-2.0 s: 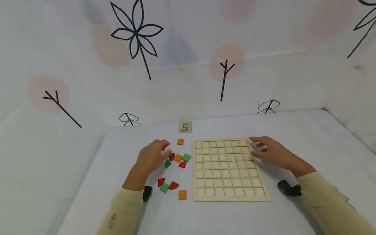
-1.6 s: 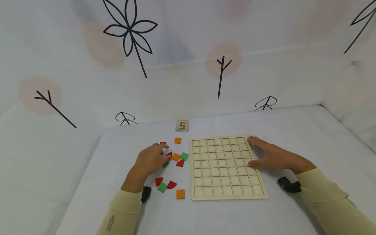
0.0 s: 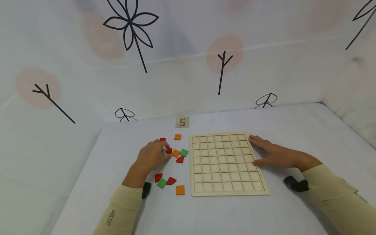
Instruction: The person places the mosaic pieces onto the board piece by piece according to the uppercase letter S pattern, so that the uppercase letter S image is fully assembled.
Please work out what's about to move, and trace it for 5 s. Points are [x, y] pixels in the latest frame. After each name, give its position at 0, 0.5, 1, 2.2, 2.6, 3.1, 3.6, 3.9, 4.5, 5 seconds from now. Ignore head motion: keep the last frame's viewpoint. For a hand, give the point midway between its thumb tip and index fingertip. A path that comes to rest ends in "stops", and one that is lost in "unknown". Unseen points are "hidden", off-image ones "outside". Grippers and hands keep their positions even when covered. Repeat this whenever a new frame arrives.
red quarter-circle tile: [169, 151] [169, 151] [169, 151] [171, 145] [177, 140] [194, 136] [213, 138] [219, 139] [226, 141] [226, 143]
left hand: [175, 154] [174, 154] [174, 154] [177, 148] [182, 143] [200, 138] [219, 141] [225, 142] [233, 143] [232, 146]

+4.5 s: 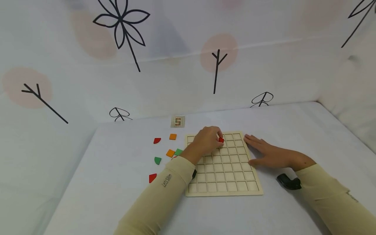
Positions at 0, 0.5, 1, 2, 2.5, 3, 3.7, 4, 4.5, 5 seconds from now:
left hand: [228, 143] [228, 146] [230, 144] [228, 145] [227, 145] [226, 144] [203, 138] [192, 131] [183, 129] [179, 135]

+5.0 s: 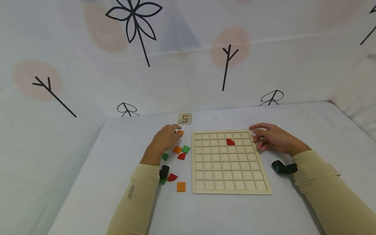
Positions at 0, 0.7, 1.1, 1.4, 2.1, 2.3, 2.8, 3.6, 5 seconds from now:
orange square tile: [180, 133] [180, 133] [181, 134] [180, 135] [193, 133] [198, 133] [217, 136] [224, 141] [222, 142]
left hand: [187, 132] [186, 133] [186, 136] [186, 137] [199, 135] [204, 135] [222, 137] [229, 143] [178, 128]

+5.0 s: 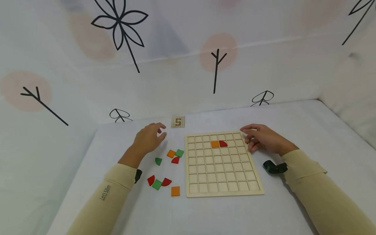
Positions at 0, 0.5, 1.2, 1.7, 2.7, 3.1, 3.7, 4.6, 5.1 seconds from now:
red quarter-circle tile: hidden [158, 141] [158, 140] [158, 140] [159, 140] [162, 136] [182, 134] [206, 145] [208, 143]
left hand: [171, 132] [160, 140] [162, 143] [162, 143] [164, 142] [168, 136] [190, 133] [215, 141] [218, 141]

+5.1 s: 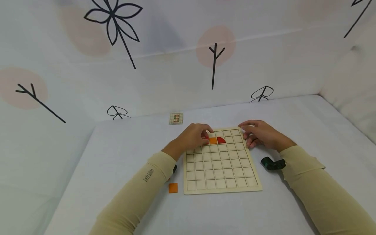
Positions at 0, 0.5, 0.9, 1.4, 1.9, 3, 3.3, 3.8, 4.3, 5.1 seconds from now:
left hand: [217, 138] [216, 139] [215, 139] [213, 140] [202, 139] [187, 153] [187, 154] stops

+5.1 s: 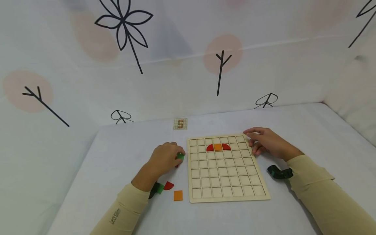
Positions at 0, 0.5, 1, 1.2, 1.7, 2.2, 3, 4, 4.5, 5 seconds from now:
green square tile: [180, 155] [184, 151] [203, 148] [210, 146] [213, 149] [212, 151] [211, 154] stops
left hand: [189, 159] [191, 152] [212, 149] [218, 146] [222, 150] [221, 153] stops

